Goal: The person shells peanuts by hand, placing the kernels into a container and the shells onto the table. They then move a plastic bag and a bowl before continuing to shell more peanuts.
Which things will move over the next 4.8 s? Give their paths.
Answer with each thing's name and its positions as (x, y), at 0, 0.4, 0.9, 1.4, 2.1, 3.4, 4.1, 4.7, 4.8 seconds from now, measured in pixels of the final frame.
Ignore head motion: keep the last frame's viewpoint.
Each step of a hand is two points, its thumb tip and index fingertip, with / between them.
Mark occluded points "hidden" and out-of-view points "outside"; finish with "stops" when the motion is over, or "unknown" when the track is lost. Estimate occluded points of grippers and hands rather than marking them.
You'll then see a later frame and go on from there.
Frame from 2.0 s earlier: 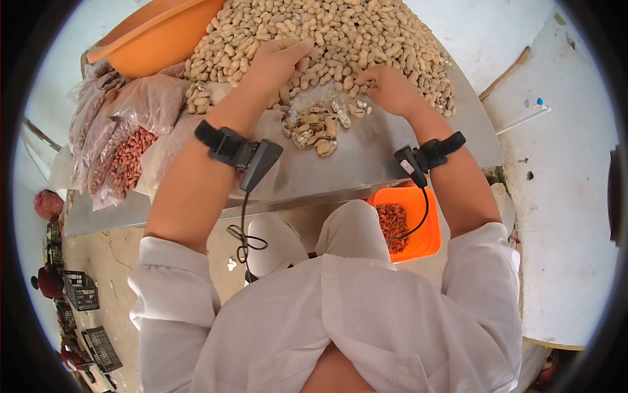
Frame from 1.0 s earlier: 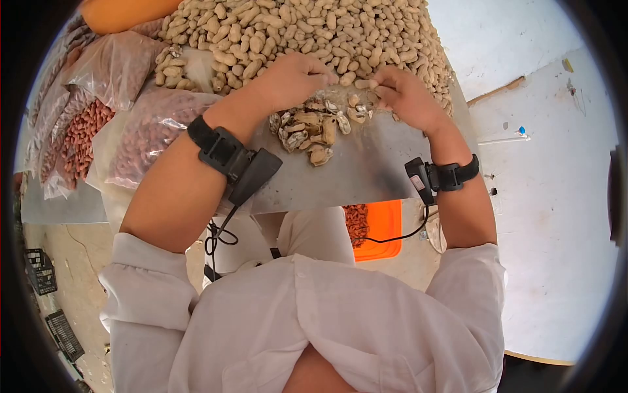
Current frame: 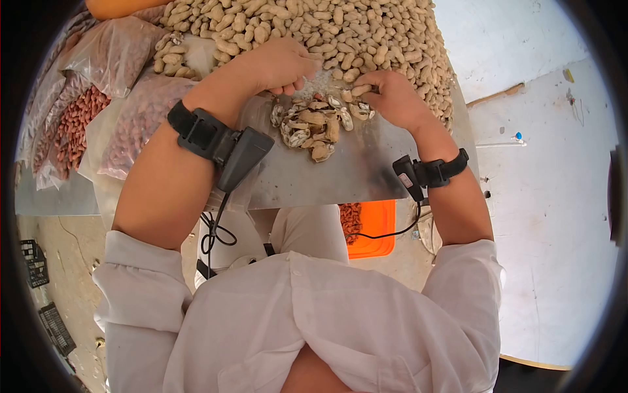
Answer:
peanut in shell: (361, 90) (343, 97) (326, 75) (340, 46) (345, 41) (345, 46) (346, 41) (335, 49) (334, 50)
left hand: (321, 64)/(308, 77) (324, 65)/(313, 74) (320, 40)/(322, 42) (336, 53)/(341, 41) (340, 47)/(342, 40) (342, 44)/(344, 47) (332, 31)/(343, 35) (322, 35)/(328, 44) (321, 36)/(327, 44)
right hand: (368, 95)/(359, 87) (351, 99)/(339, 90) (333, 83)/(326, 79) (363, 47)/(348, 39) (348, 50)/(345, 42) (347, 54)/(344, 62) (361, 44)/(354, 41) (349, 56)/(349, 46) (350, 57)/(349, 48)

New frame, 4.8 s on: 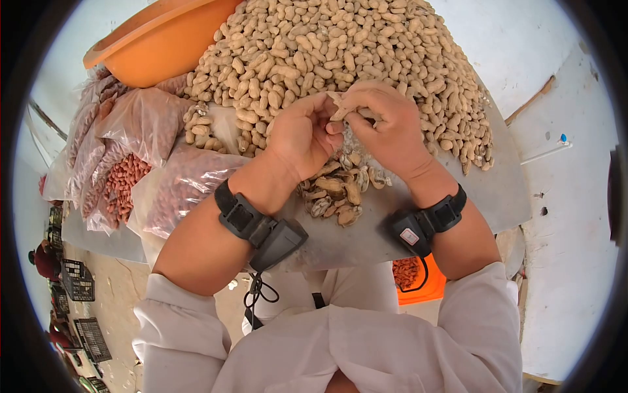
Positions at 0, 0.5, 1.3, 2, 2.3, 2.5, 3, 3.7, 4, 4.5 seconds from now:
left hand: (324, 94)/(331, 102) (328, 95)/(334, 106) (323, 91)/(337, 98) (347, 106)/(348, 99) (347, 107)/(348, 102) (345, 110)/(344, 107) (345, 105)/(344, 107) (349, 115)/(350, 109) (347, 106)/(348, 112) (309, 81)/(321, 90)
right hand: (355, 112)/(351, 103) (355, 111)/(350, 105) (367, 113)/(355, 114) (362, 104)/(358, 91) (355, 110)/(351, 99) (356, 114)/(352, 110) (358, 104)/(352, 104) (374, 91)/(360, 84) (363, 96)/(352, 90) (363, 120)/(358, 113)

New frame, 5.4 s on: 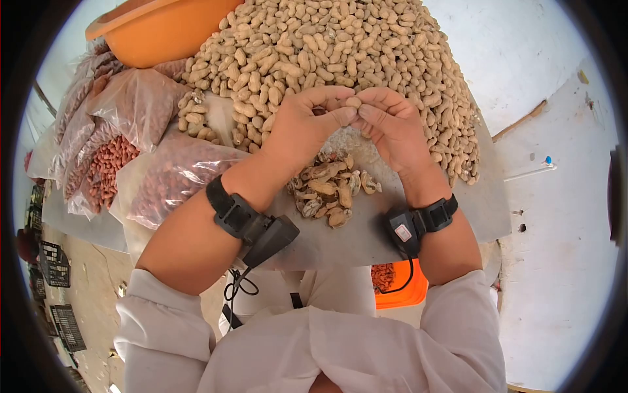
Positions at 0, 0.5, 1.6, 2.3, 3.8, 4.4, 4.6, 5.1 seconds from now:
peanut in shell: hidden hidden hidden hidden (369, 130) (358, 100) (353, 101) (344, 101)
left hand: (350, 110)/(351, 98) (353, 109)/(356, 106) (350, 108)/(353, 110) (345, 96)/(352, 108) (322, 87)/(335, 95) (344, 106)/(347, 95) (347, 103)/(351, 94) (348, 108)/(346, 115)
right hand: (367, 104)/(359, 95) (364, 109)/(357, 93) (360, 113)/(353, 105) (365, 106)/(358, 95) (375, 134)/(366, 125) (371, 102)/(367, 92) (368, 105)/(365, 96) (362, 110)/(351, 99)

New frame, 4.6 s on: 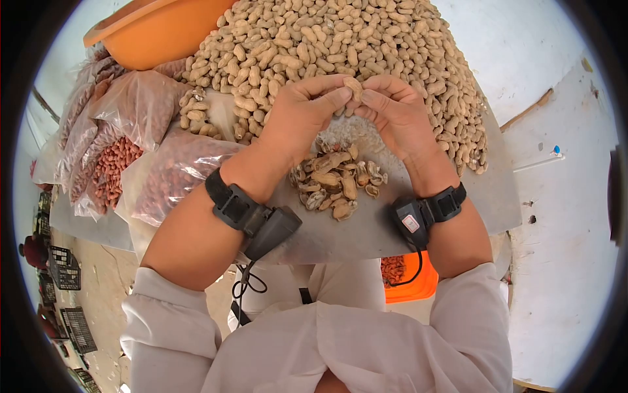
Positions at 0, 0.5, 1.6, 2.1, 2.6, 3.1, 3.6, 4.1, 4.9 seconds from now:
peanut in shell: (353, 89) (343, 89) (348, 90) (345, 93) (356, 102) (353, 94) (346, 106) (359, 117) hidden
left hand: (347, 91)/(351, 82) (348, 96)/(347, 103) (359, 96)/(357, 108) (355, 105)/(344, 109) (360, 99)/(358, 106) (334, 82)/(354, 91) (332, 96)/(328, 106) (314, 83)/(330, 77) (310, 75)/(325, 72)
right hand: (369, 92)/(366, 84) (362, 97)/(351, 87) (366, 99)/(356, 74) (349, 112)/(341, 84) (353, 117)/(344, 88) (357, 106)/(353, 72) (349, 123)/(340, 88) (366, 125)/(348, 112) (348, 125)/(332, 110)

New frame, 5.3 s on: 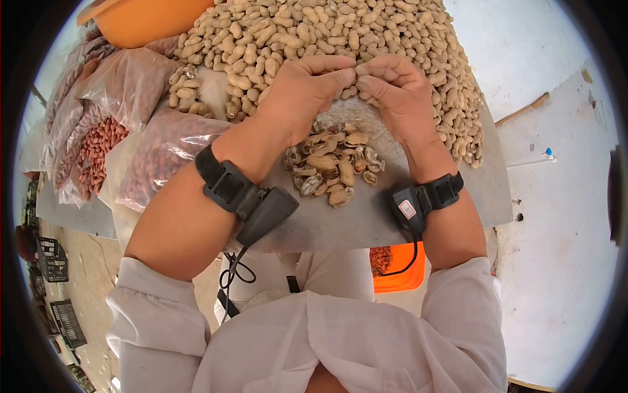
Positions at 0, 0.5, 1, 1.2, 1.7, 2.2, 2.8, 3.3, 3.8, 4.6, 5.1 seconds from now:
peanut in shell: hidden hidden hidden hidden hidden hidden hidden hidden (352, 85) (354, 75) (355, 72)
left hand: (352, 71)/(354, 64) (352, 79)/(349, 72) (353, 81)/(346, 83) (356, 80)/(352, 81) (342, 68)/(346, 70) (332, 62)/(341, 75) (316, 55)/(333, 65) (303, 48)/(324, 55) (326, 60)/(335, 63) (352, 77)/(350, 76) (348, 72)/(350, 78)
right hand: (368, 75)/(366, 69) (362, 83)/(358, 73) (363, 81)/(357, 76) (378, 70)/(367, 68) (377, 68)/(369, 65) (368, 74)/(365, 67) (372, 80)/(365, 73) (361, 95)/(355, 86) (358, 90)/(353, 84) (359, 85)/(354, 83) (362, 79)/(356, 81)

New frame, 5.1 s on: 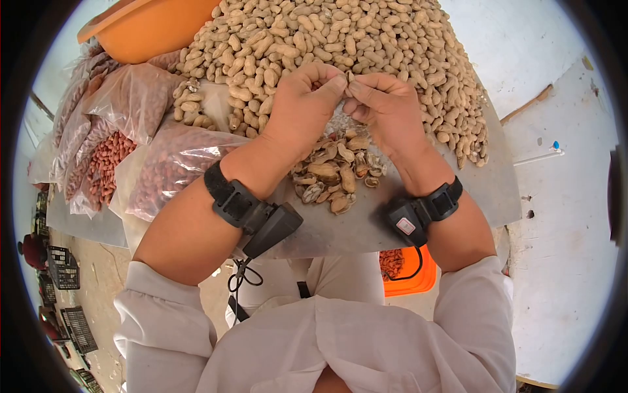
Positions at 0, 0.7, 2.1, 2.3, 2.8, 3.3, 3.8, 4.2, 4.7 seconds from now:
peanut in shell: (349, 79) (334, 89) hidden hidden hidden hidden hidden hidden hidden
peanut in shell: hidden hidden (358, 80) (357, 86) (350, 87) (350, 89) (356, 82) (352, 88) (357, 101)
left hand: (341, 78)/(345, 84) (325, 82)/(332, 88) (346, 82)/(350, 75) (356, 89)/(357, 77) (352, 93)/(355, 94) (350, 89)/(353, 95) (340, 74)/(352, 84) (334, 81)/(337, 92) (340, 101)/(349, 106)
right hand: (357, 84)/(351, 87) (348, 94)/(342, 82) (373, 77)/(360, 68) (371, 73)/(359, 61) (352, 92)/(340, 79) (349, 98)/(338, 79) (361, 89)/(360, 74) (353, 103)/(347, 82) (365, 105)/(354, 96)

